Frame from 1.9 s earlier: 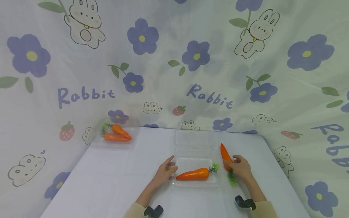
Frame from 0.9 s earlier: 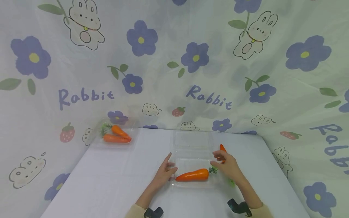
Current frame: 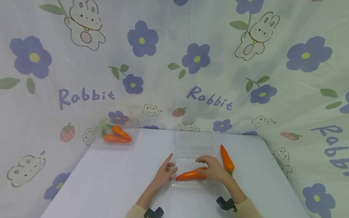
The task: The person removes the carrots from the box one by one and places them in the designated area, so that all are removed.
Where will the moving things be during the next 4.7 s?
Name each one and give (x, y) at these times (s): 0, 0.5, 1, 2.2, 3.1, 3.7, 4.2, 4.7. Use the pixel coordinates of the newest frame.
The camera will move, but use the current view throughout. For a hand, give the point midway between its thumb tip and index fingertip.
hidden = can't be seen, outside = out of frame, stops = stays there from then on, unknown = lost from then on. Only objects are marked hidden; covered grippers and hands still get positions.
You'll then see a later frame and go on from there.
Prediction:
orange toy carrot with green leaves: (194, 175) (193, 176) (193, 176) (195, 169) (228, 147) (241, 150) (243, 154) (243, 157)
right hand: (191, 167) (189, 175) (189, 177) (191, 171) (223, 151) (237, 153) (240, 158) (239, 161)

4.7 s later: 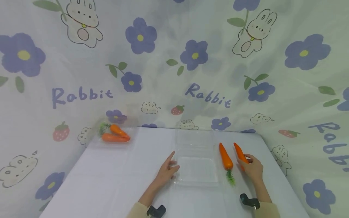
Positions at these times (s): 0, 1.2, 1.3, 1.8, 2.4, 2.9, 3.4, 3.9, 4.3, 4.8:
left hand: (171, 159) (170, 160) (170, 161) (170, 161) (171, 160) (170, 160) (171, 160) (168, 158) (157, 156) (124, 146)
right hand: (237, 158) (233, 159) (233, 159) (233, 158) (236, 153) (230, 143) (214, 143) (190, 148) (174, 146) (149, 144)

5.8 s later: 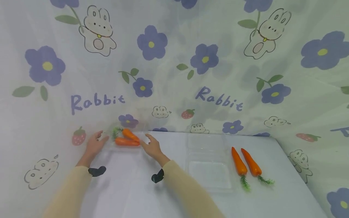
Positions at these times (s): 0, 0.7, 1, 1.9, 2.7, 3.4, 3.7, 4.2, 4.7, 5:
clear plastic clamshell box: (126, 139) (128, 138) (131, 140) (141, 152) (153, 161) (158, 166) (160, 167) stops
long orange toy carrot with green leaves: (126, 142) (127, 142) (129, 144) (140, 156) (152, 167) (158, 173) (159, 174) stops
orange toy carrot with green leaves: (130, 135) (131, 134) (133, 137) (144, 147) (156, 157) (161, 163) (163, 164) stops
left hand: (97, 134) (100, 137) (102, 140) (111, 150) (123, 161) (129, 171) (129, 173) (130, 175) (129, 176) (129, 178)
right hand: (136, 138) (134, 142) (136, 144) (148, 158) (162, 172) (170, 178) (172, 180) (174, 181) stops

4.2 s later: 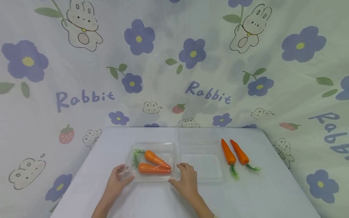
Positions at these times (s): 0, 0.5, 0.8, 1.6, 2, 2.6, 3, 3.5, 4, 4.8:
left hand: (122, 171) (121, 173) (121, 174) (120, 177) (119, 177) (119, 177) (118, 178) (117, 176) (118, 175) (120, 160)
right hand: (167, 175) (167, 176) (167, 177) (164, 172) (160, 174) (159, 175) (160, 175) (160, 173) (162, 172) (168, 173)

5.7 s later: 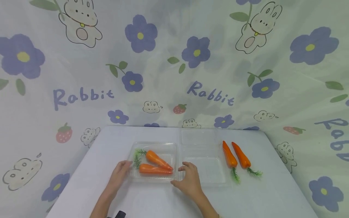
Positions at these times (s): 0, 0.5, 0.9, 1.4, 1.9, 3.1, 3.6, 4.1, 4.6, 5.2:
long orange toy carrot with green leaves: (153, 170) (153, 170) (153, 169) (153, 170) (153, 169) (149, 175) (151, 177) (149, 180) stops
orange toy carrot with green leaves: (156, 160) (156, 161) (156, 159) (156, 159) (156, 158) (153, 164) (155, 165) (154, 168) stops
left hand: (122, 163) (122, 164) (122, 164) (122, 165) (121, 166) (118, 167) (120, 168) (118, 165) (118, 152) (121, 146)
right hand: (169, 178) (169, 181) (169, 176) (169, 175) (168, 171) (166, 172) (167, 171) (167, 167) (168, 157) (172, 148)

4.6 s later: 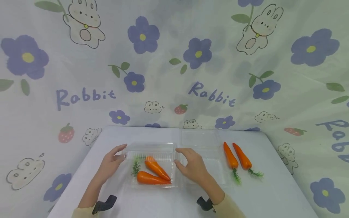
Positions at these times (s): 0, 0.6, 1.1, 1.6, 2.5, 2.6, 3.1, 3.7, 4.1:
left hand: (120, 152) (122, 146) (123, 139) (125, 134) (129, 133) (130, 133) (132, 134) stops
right hand: (169, 157) (173, 148) (173, 138) (173, 131) (173, 127) (173, 128) (174, 132) stops

